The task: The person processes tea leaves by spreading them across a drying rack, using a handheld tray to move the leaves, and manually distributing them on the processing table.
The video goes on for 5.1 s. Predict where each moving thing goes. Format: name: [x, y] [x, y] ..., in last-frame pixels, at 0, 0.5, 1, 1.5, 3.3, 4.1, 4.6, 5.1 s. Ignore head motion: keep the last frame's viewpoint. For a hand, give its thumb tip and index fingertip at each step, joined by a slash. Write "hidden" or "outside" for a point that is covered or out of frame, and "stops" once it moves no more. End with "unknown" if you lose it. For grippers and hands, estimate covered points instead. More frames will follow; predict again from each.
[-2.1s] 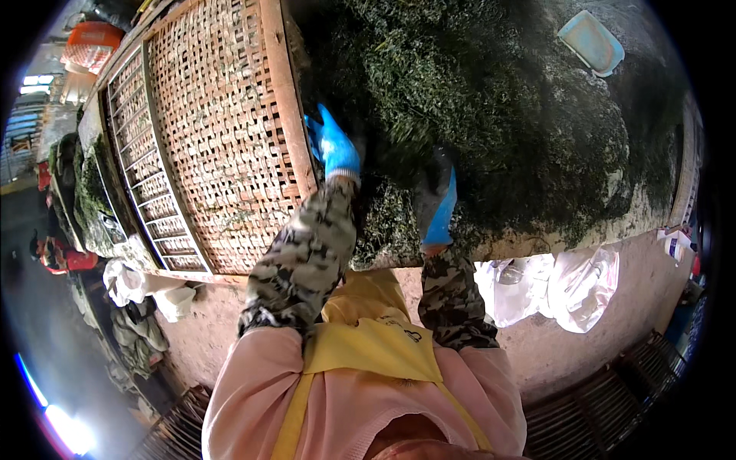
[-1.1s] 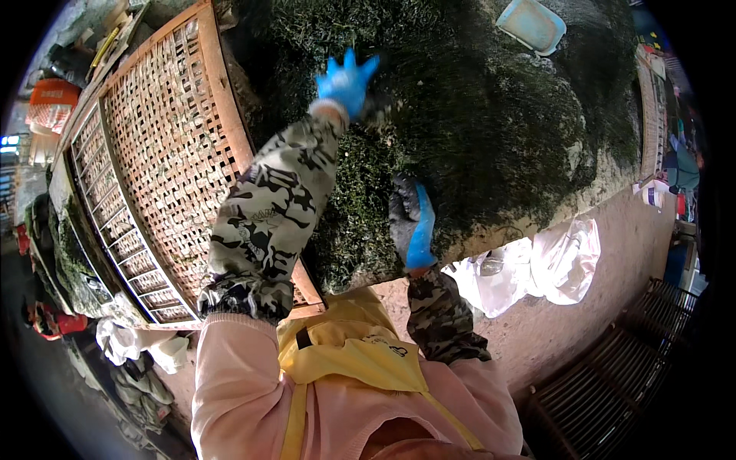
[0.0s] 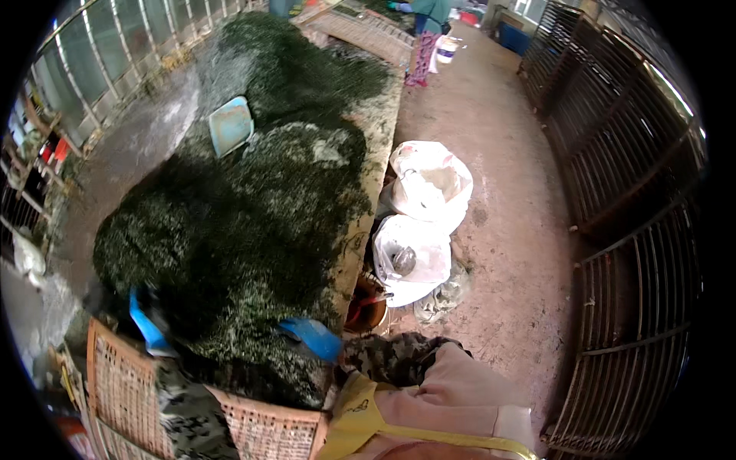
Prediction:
bunch of long dark green leaf strands: [167, 310] [79, 282] [139, 322] [177, 359] [134, 358] [110, 313] [164, 427] [110, 453]
right hand: [289, 339]/[278, 324] [155, 288]/[136, 246] [175, 271]/[165, 254] [210, 384]/[208, 385] [119, 335]/[116, 339] [75, 283]/[72, 275] [178, 430]/[176, 424] [105, 436]/[107, 435]

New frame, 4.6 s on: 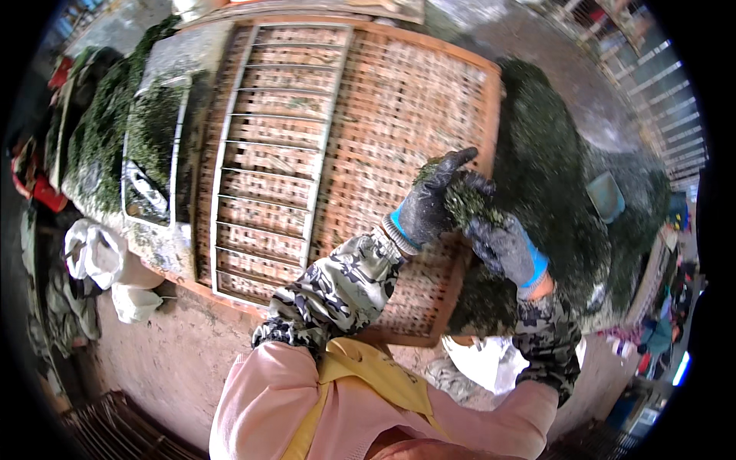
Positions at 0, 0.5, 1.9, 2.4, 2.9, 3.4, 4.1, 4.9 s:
bunch of long dark green leaf strands: [466, 198] [277, 43] [292, 37] [282, 39] [332, 42] [314, 38] [307, 38] [235, 44]
left hand: [450, 164]/[470, 151] [267, 40]/[273, 39] [267, 19]/[269, 33] [222, 28]/[215, 37] [304, 54]/[309, 38] [291, 55]/[291, 37] [288, 51]/[295, 40] [327, 47]/[322, 35]
right hand: [479, 226]/[469, 214] [322, 43]/[314, 46] [325, 40]/[325, 33] [326, 41]/[330, 38] [375, 54]/[375, 50] [359, 18]/[365, 17] [349, 37]/[347, 26] [163, 93]/[161, 101]

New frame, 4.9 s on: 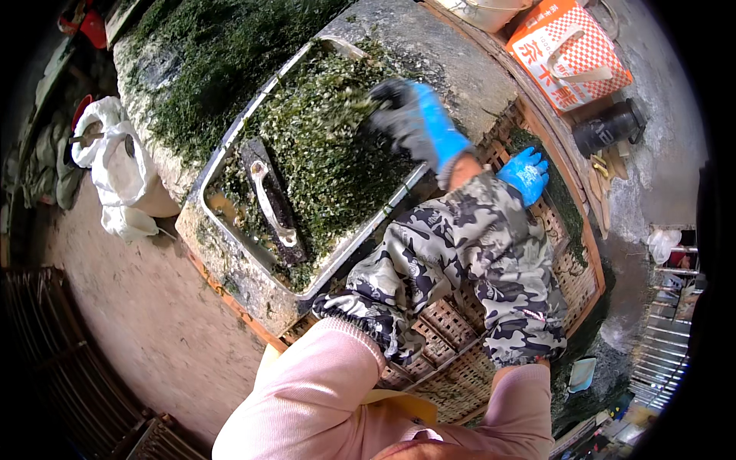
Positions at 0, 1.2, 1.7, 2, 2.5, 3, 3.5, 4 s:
bunch of long dark green leaf strands: [554, 190] [537, 156] [551, 177] [554, 181] [549, 174] [554, 185] [553, 182] [545, 177]
handful of chopped green leaves: [366, 112] [534, 147] [557, 184] [559, 190] [577, 198] [610, 233] stops
left hand: [541, 184]/[544, 166] [523, 178]/[531, 169] [531, 188]/[548, 176] [527, 180]/[541, 165] [529, 183]/[539, 171] [532, 187]/[543, 176] [546, 217]/[562, 209] [549, 227]/[566, 217]
right hand: [389, 88]/[374, 93] [542, 179]/[550, 155] [558, 196]/[567, 185] [575, 203]/[584, 193] [576, 186]/[568, 180] [557, 198]/[555, 187] [566, 236]/[582, 219] [577, 217]/[580, 208]

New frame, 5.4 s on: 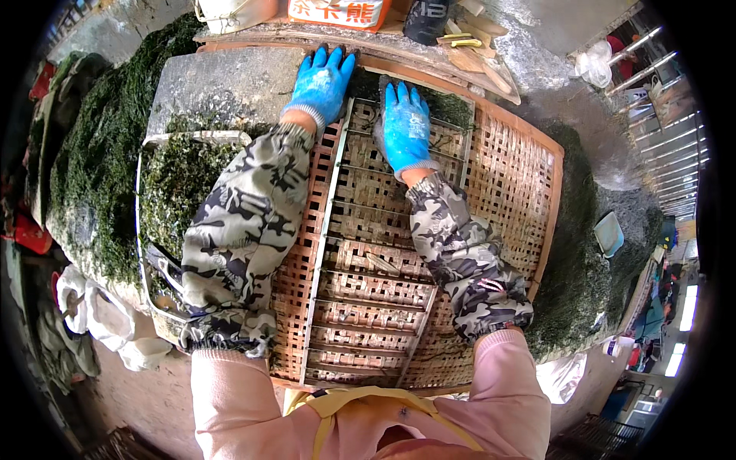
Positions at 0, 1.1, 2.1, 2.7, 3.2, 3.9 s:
bunch of long dark green leaf strands: [385, 89] [420, 99] [413, 99] [413, 99] [413, 99] hidden
left hand: [339, 90]/[354, 56] [361, 84]/[356, 72] [348, 110]/[358, 91] [369, 174]/[372, 138] [367, 188]/[370, 158] [392, 186]/[391, 161]
right hand: [385, 111]/[386, 84] [372, 110]/[374, 96] [431, 132]/[434, 107] [457, 130]/[461, 133] [396, 94]/[385, 91] [316, 91]/[305, 83]

